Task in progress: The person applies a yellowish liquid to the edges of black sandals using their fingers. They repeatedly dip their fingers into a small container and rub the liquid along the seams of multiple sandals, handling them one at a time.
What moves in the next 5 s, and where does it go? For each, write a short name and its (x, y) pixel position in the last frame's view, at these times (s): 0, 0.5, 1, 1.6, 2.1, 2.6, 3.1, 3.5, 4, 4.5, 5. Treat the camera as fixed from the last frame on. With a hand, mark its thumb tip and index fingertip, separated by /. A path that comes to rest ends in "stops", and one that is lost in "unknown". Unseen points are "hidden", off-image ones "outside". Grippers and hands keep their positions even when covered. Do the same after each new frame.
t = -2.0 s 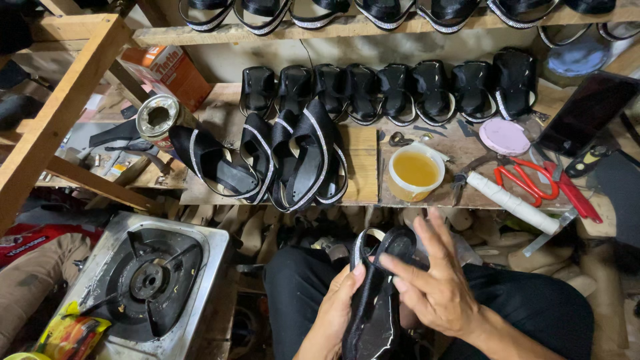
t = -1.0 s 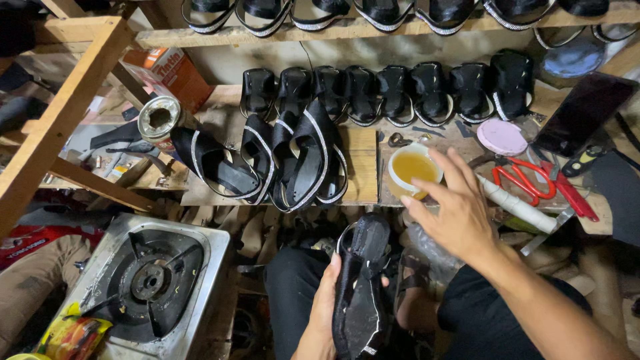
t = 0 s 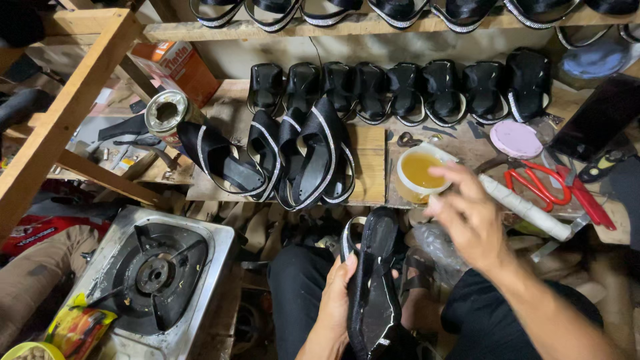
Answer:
left hand: (351, 257)/(367, 249) (364, 259)/(379, 252) (368, 262)/(383, 253) (367, 252)/(386, 244) (357, 245)/(373, 242) (343, 248)/(382, 250) (360, 248)/(374, 236) (363, 246)/(376, 238) (346, 247)/(385, 255) (347, 243)/(379, 250) (364, 240)/(386, 247)
right hand: (430, 215)/(424, 222) (397, 299)/(387, 258) (405, 307)/(389, 284) (398, 313)/(388, 278) (403, 279)/(396, 260) (415, 196)/(428, 180) (398, 302)/(379, 273) (390, 321)/(374, 299) (402, 234)/(402, 219) (412, 189)/(425, 180) (391, 332)/(372, 290)

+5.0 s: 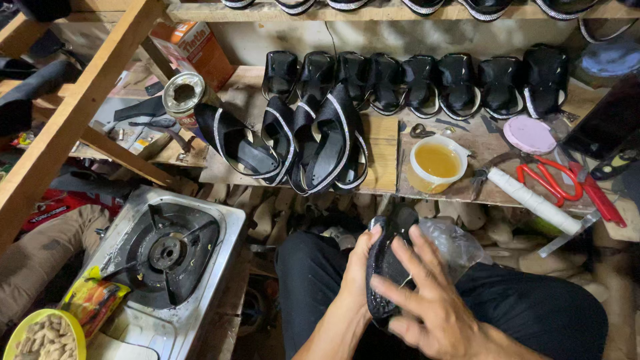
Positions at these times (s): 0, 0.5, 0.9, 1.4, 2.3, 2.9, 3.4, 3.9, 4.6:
black slingback sandal with rhinestone trim: (390, 267) (390, 267) (390, 256) (400, 242) (414, 253) (388, 219) (387, 251) (401, 250) (409, 251)
left hand: (374, 227)/(395, 235) (376, 231)/(399, 235) (374, 214)/(402, 224) (384, 203)/(412, 209) (395, 231)/(409, 201) (373, 226)/(374, 190) (328, 238)/(369, 237) (359, 245)/(375, 258) (372, 282)/(381, 264)
right hand: (399, 314)/(381, 275) (397, 325)/(380, 303) (398, 324)/(383, 302) (404, 303)/(390, 279) (426, 292)/(415, 263) (441, 253)/(429, 221) (464, 239)/(463, 180) (446, 206)/(432, 163) (437, 201)/(416, 166)

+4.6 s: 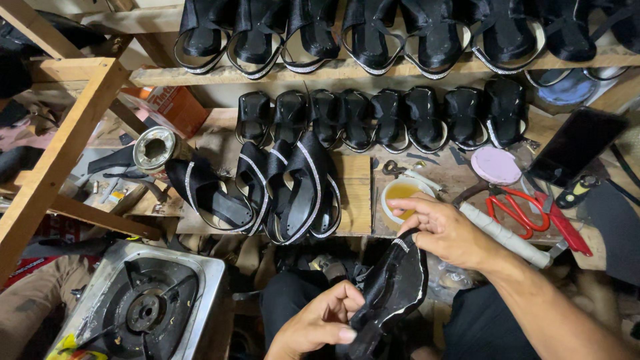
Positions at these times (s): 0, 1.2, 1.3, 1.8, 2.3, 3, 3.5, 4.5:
black slingback sandal with rhinestone trim: (388, 295) (352, 249) (352, 243) (369, 227) (373, 223) (358, 233) (371, 228) (385, 235)
left hand: (352, 334)/(362, 311) (323, 265)/(334, 268) (321, 259)/(337, 264) (336, 244)/(352, 248) (344, 245)/(358, 248) (328, 249)/(341, 255) (341, 242)/(355, 248) (352, 245)/(364, 250)
right hand: (413, 239)/(390, 204) (397, 224)/(405, 195) (400, 222)/(407, 196) (395, 274)/(387, 251) (380, 289)/(375, 252) (402, 223)/(409, 204) (386, 305)/(371, 267) (385, 304)/(368, 282)

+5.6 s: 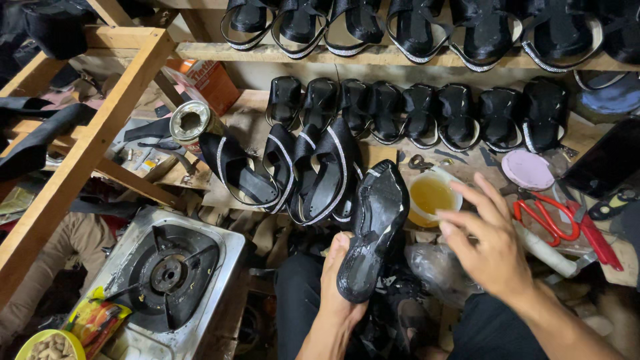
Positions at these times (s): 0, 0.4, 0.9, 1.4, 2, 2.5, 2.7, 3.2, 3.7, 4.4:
black slingback sandal with rhinestone trim: (373, 230) (372, 237) (389, 250) (397, 263) (393, 258) (390, 244) (388, 242) (392, 242) (394, 249) (389, 260)
left hand: (346, 236)/(355, 245) (337, 245)/(350, 252) (353, 251)/(367, 263) (363, 262)/(372, 271) (357, 254)/(368, 264) (355, 243)/(369, 253) (353, 244)/(368, 252) (357, 246)/(370, 255) (360, 251)/(374, 262) (366, 277)/(376, 278)
right hand: (438, 231)/(435, 215) (427, 221)/(436, 202) (432, 253)/(417, 222) (440, 241)/(421, 212) (428, 256)/(410, 232) (390, 298)/(386, 264) (387, 302)/(382, 275) (386, 304)/(379, 276) (406, 292)/(408, 261) (422, 333)/(415, 288)

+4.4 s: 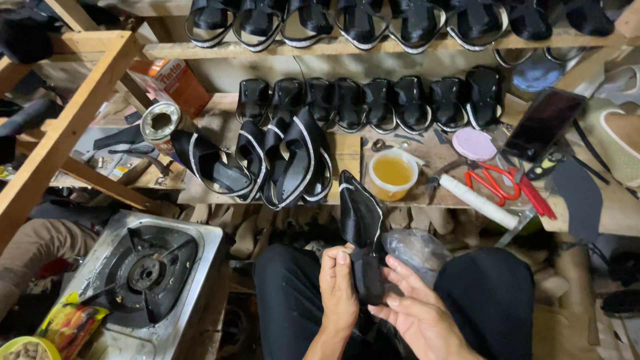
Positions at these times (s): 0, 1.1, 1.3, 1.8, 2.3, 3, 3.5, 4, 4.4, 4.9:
black slingback sandal with rhinestone trim: (362, 236) (396, 226) hidden hidden hidden hidden hidden hidden hidden hidden
black slingback sandal with rhinestone trim: (211, 163) (211, 163) (211, 163) (211, 163) (211, 163) (277, 211) (343, 234) (337, 259) (341, 260) (357, 255)
left hand: (342, 254)/(352, 255) (314, 208)/(307, 194) (312, 219)/(307, 203) (321, 226)/(313, 213) (210, 181)/(199, 175) (253, 213)/(268, 195) (337, 228)/(320, 214) (323, 239)/(324, 218) (315, 231)/(334, 212) (336, 226)/(351, 204)
right hand: (396, 299)/(388, 261) (400, 220)/(410, 200) (392, 192)/(402, 177) (399, 191)/(407, 181) (379, 201)/(384, 194) (369, 261)/(369, 232) (371, 261)/(374, 217) (383, 199)/(392, 170) (391, 198)/(400, 191) (372, 284)/(363, 253)

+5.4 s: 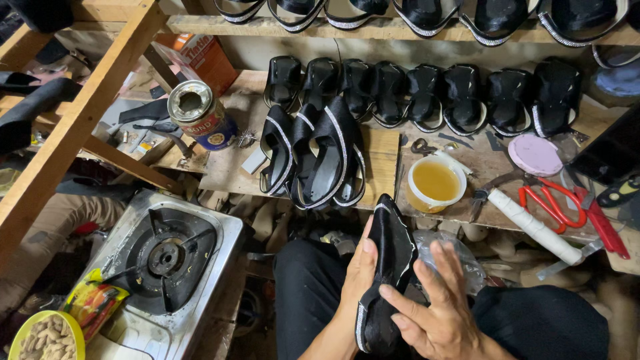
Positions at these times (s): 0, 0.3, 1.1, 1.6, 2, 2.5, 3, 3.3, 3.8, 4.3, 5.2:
black slingback sandal with rhinestone trim: (386, 275) (389, 284) (367, 280) (385, 283) (387, 283) (391, 292) (385, 281) (369, 272) (381, 278) (384, 280) (387, 282)
left hand: (368, 238)/(383, 214) (371, 247)/(395, 229) (350, 236)/(376, 222) (371, 240)/(396, 228) (377, 243)/(400, 228) (380, 254)/(402, 239) (364, 264)/(375, 232) (346, 242)/(370, 228) (354, 256)/(380, 232) (362, 265)/(384, 232) (365, 268)/(388, 238)
right hand: (398, 312)/(387, 287) (415, 287)/(400, 263) (431, 205)/(433, 213) (407, 288)/(397, 244) (403, 304)/(388, 283) (418, 278)/(404, 257) (424, 242)/(414, 227) (419, 215)/(430, 183) (421, 244)/(407, 226) (394, 277)/(385, 247) (406, 272)/(392, 250)

